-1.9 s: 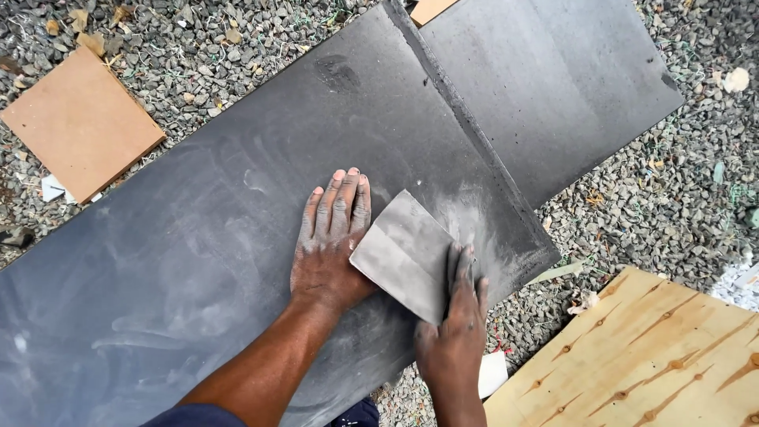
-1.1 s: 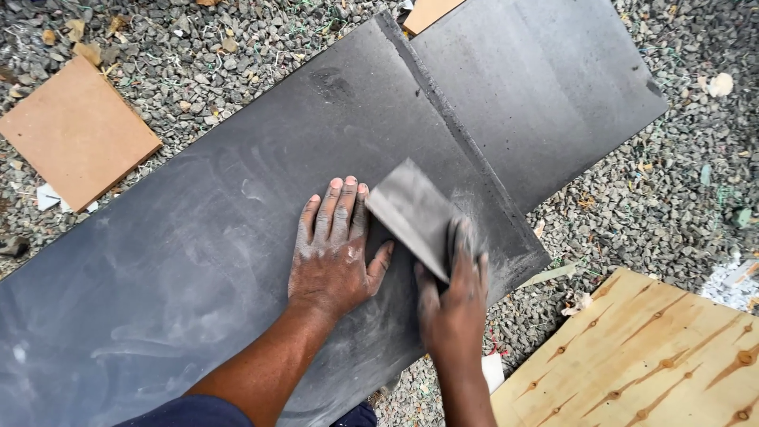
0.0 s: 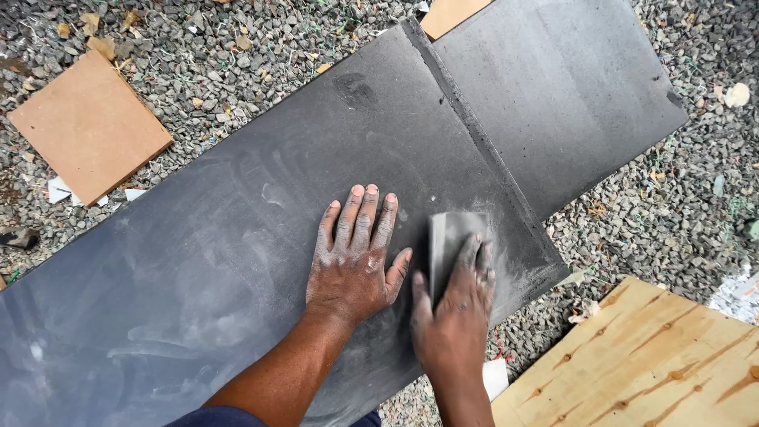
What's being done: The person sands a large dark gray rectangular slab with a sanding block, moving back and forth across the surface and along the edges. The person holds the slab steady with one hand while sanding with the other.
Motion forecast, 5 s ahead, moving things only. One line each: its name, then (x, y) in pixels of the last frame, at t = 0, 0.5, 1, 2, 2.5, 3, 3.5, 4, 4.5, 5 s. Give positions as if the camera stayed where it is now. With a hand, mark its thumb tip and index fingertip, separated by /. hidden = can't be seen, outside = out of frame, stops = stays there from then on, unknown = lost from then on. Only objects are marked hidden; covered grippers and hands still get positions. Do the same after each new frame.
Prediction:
gray sandpaper sheet: (457, 247) (446, 300) (490, 271) (503, 295) (505, 234) (507, 251) (501, 244) (497, 260) (495, 286) (495, 254)
left hand: (409, 250)/(391, 196) (404, 248)/(392, 198) (404, 247)/(393, 197) (403, 250)/(393, 200) (406, 252)/(397, 200) (428, 273)/(444, 227) (451, 273)/(448, 210) (449, 268)/(439, 204) (447, 260)/(445, 212) (444, 264)/(444, 224)
right hand: (418, 275)/(476, 233) (427, 321)/(465, 279) (507, 285)/(494, 268) (467, 287)/(491, 297) (468, 232)/(494, 240) (479, 246)/(498, 254) (471, 239)/(479, 251) (467, 249)/(474, 262) (467, 274)/(472, 290) (466, 247)/(477, 257)

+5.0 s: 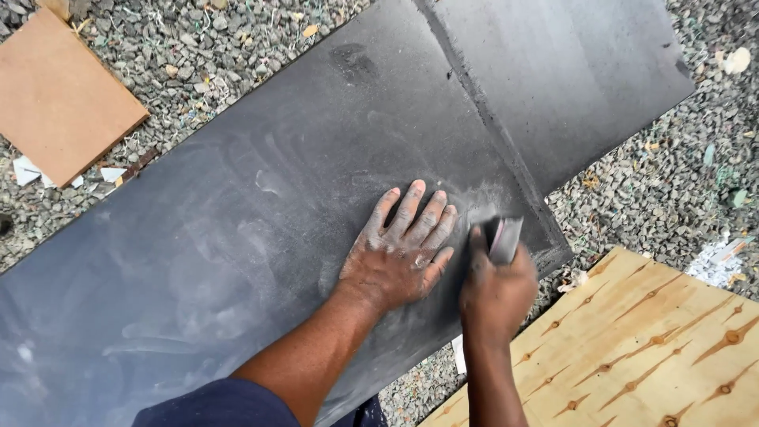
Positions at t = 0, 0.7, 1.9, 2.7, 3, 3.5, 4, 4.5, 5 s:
gray sandpaper sheet: (502, 240) (500, 264) (424, 207) (430, 174) (417, 211) (441, 189) (420, 248) (474, 163) (456, 166)
left hand: (451, 252)/(451, 211) (446, 244)/(454, 208) (383, 118)/(344, 72) (379, 115)/(352, 70) (375, 109)/(352, 67) (370, 114)/(353, 69) (368, 110)/(352, 66) (372, 185)/(371, 145) (382, 227)/(377, 188)
right hand: (472, 233)/(483, 242) (470, 254)/(474, 275) (404, 249)/(441, 182) (413, 233)/(446, 157) (380, 239)/(439, 194) (399, 208)/(463, 165) (398, 285)/(410, 209) (420, 177)/(438, 121) (405, 180)/(428, 131)

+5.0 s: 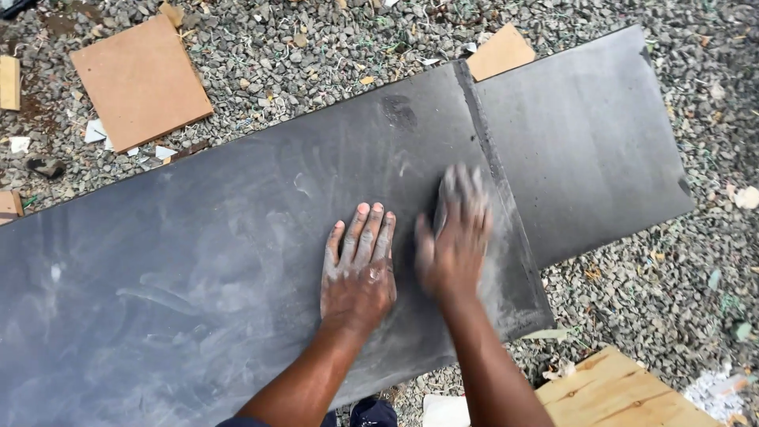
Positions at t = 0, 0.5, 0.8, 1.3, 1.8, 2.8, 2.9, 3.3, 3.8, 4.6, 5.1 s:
gray sandpaper sheet: (460, 213) (453, 204) (454, 189) (442, 260) (460, 297) (470, 276) (468, 304) (464, 329) (457, 276) (410, 198) (435, 134)
left hand: (385, 250)/(390, 215) (392, 248)/(391, 214) (396, 251)/(391, 214) (398, 250)/(391, 215) (401, 251)/(389, 213) (421, 271)/(430, 236) (421, 270)/(430, 236) (420, 272)/(430, 235) (404, 256)/(406, 217) (352, 94)/(349, 112) (340, 98)/(350, 91)
right hand: (415, 215)/(444, 179) (417, 206)/(438, 160) (421, 196)/(455, 151) (414, 266)/(433, 227) (437, 297)/(464, 266) (453, 290)/(486, 259) (451, 318)/(483, 285) (445, 353)/(466, 315) (411, 283)/(455, 235) (352, 226)/(366, 169) (399, 152)/(416, 101)

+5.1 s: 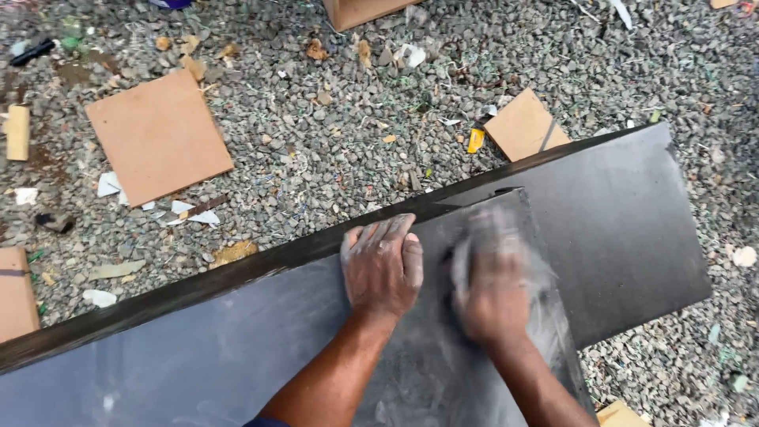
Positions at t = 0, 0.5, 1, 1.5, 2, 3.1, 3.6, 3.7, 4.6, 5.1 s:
gray sandpaper sheet: (496, 261) (430, 266) (459, 269) (462, 221) (446, 239) (441, 290) (434, 287) (433, 295) (446, 296) (438, 268)
left hand: (412, 235)/(414, 215) (378, 205)/(373, 219) (400, 240)/(377, 223) (398, 241)/(380, 223) (393, 239)/(386, 216) (490, 343)/(459, 280) (491, 313)/(449, 267) (479, 302)/(457, 244) (460, 290)/(439, 276) (427, 265)/(416, 251)
right hand: (457, 270)/(478, 227) (413, 302)/(402, 268) (421, 271)/(459, 228) (420, 232)/(453, 182) (404, 255)/(429, 220) (512, 258)/(549, 229) (506, 255)/(549, 227) (506, 256)/(549, 228) (503, 252)/(540, 244) (508, 252)/(547, 234)

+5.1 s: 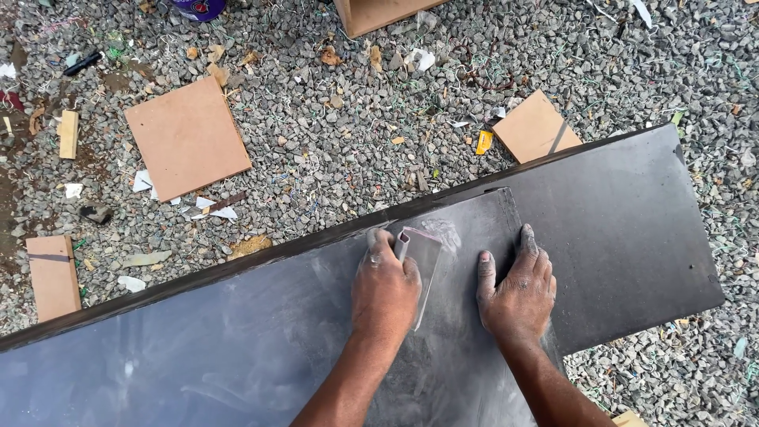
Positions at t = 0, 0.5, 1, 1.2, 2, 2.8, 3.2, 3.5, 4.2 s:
gray sandpaper sheet: (416, 263) (422, 245) (425, 233) (418, 247) (432, 239) (415, 226) (409, 244) (417, 254) (436, 221)
left hand: (405, 261)/(397, 247) (439, 242)/(411, 231) (439, 227)/(417, 230) (429, 234)/(411, 239) (449, 236)/(430, 249) (430, 221)/(407, 217) (426, 235)/(411, 239) (432, 247)/(420, 258) (449, 221)/(444, 221)

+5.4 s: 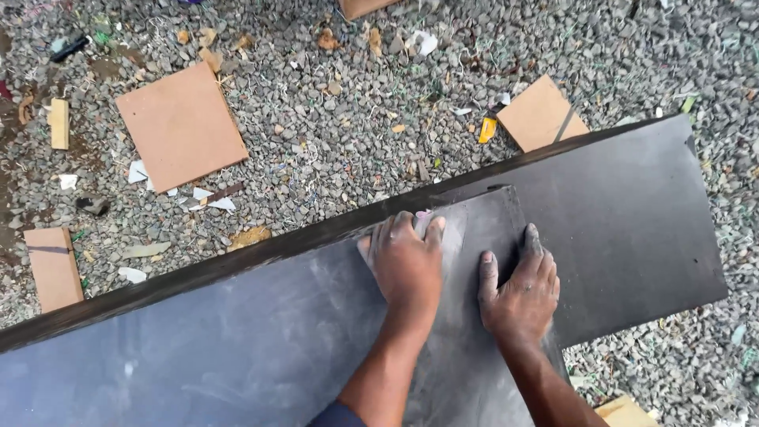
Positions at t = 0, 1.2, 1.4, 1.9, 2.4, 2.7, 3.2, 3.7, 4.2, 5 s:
gray sandpaper sheet: (420, 225) (411, 289) (414, 292) (447, 305) (456, 307) (450, 264) (492, 239) (472, 231) (453, 236) (476, 249)
left hand: (437, 223)/(419, 227) (446, 312)/(457, 275) (441, 326)/(454, 295) (408, 274)/(407, 272) (428, 279)/(410, 264) (377, 261)/(347, 228) (367, 258)/(346, 224) (363, 258)/(345, 223) (366, 258)/(345, 224) (381, 261)/(348, 227)
right hand: (488, 256)/(534, 228) (489, 255)/(535, 229) (490, 255)/(535, 229) (495, 280)/(492, 256) (456, 298)/(449, 274) (486, 299)/(458, 234) (504, 280)/(486, 231) (470, 264)/(460, 211) (457, 263)/(437, 218) (456, 232)/(486, 242)

